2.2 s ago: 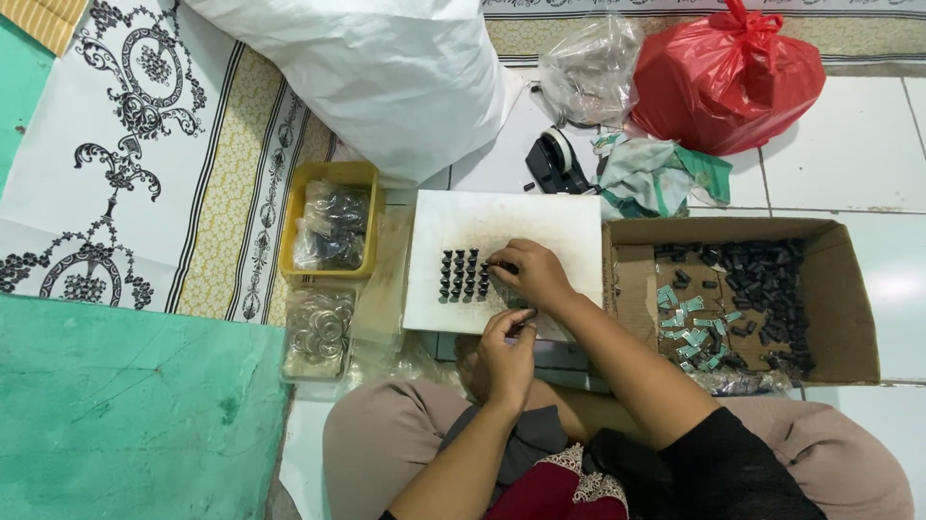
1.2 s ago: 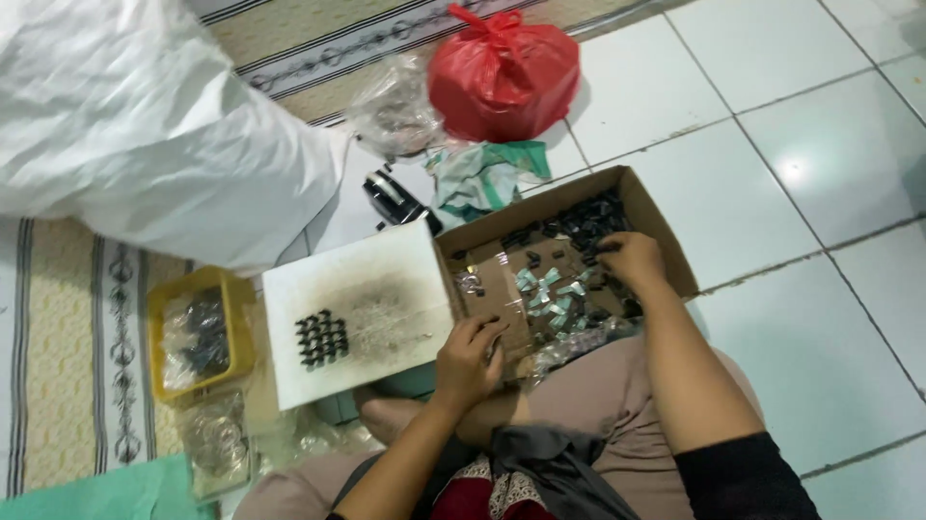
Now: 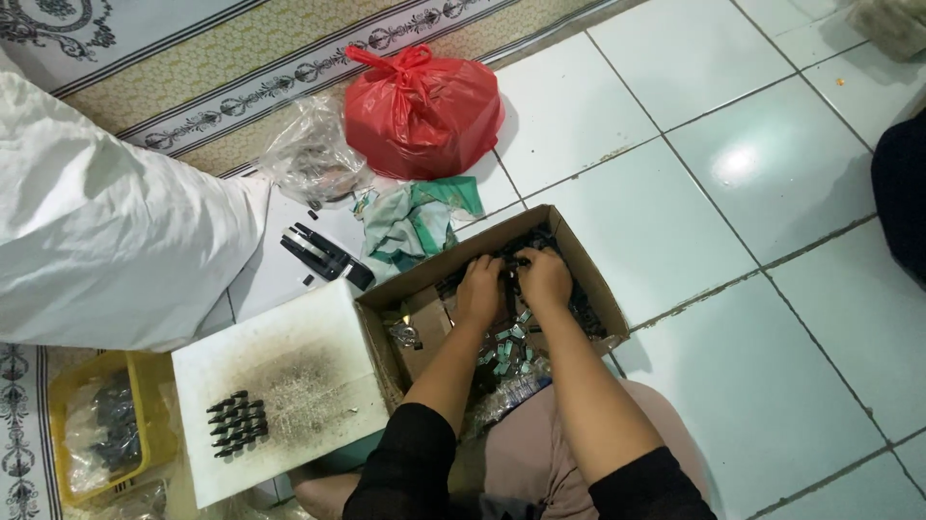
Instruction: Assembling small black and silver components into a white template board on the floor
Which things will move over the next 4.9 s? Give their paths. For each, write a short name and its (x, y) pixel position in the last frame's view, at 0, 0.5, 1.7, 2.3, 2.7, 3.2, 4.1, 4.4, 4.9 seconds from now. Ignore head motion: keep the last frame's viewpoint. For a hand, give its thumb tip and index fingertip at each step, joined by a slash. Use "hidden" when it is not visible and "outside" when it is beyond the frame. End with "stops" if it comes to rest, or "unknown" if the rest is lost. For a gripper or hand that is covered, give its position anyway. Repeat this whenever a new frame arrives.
small black component: (517, 263) (457, 310) (306, 491) (280, 497) (281, 492) (288, 449) (253, 395) stops
left hand: (495, 280)/(500, 265) (460, 318)/(456, 309) (321, 496)/(308, 485) (298, 495)/(288, 487) (301, 486)/(289, 481) (292, 463)/(286, 448) (323, 441)/(313, 436) stops
right hand: (521, 268)/(518, 259) (467, 317)/(468, 308) (303, 496)/(307, 490) (278, 500)/(280, 495) (271, 501)/(275, 495) (297, 451)/(293, 441) (262, 392)/(259, 385) (266, 395)/(259, 386) (308, 370)/(293, 359)

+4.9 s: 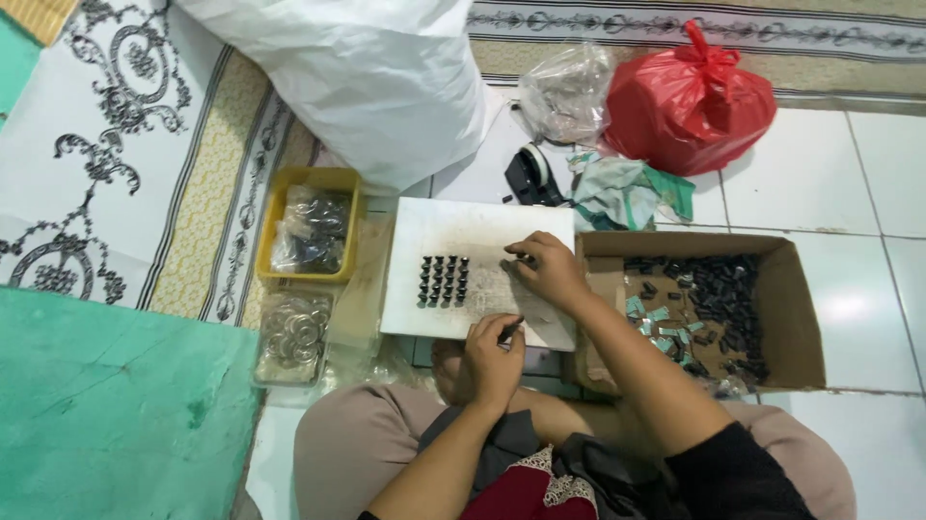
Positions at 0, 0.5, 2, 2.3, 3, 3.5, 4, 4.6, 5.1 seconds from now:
small black component: hidden hidden (662, 278) (640, 290) (598, 326) (545, 345) (533, 354) (490, 335) (480, 294)
left hand: (520, 331)/(520, 321) (569, 345)/(578, 334) (660, 284)/(662, 275) (655, 300)/(649, 287) (614, 336)/(596, 318) (540, 350)/(540, 340) (522, 350)/(523, 343) (478, 333)/(481, 329) (464, 326)/(461, 317)
right hand: (518, 266)/(511, 250) (724, 299)/(721, 285) (687, 279)/(683, 272) (687, 274)/(686, 275) (673, 278)/(673, 273) (581, 352)/(583, 343) (550, 363)/(552, 359) (487, 349)/(493, 332) (481, 299)/(480, 290)

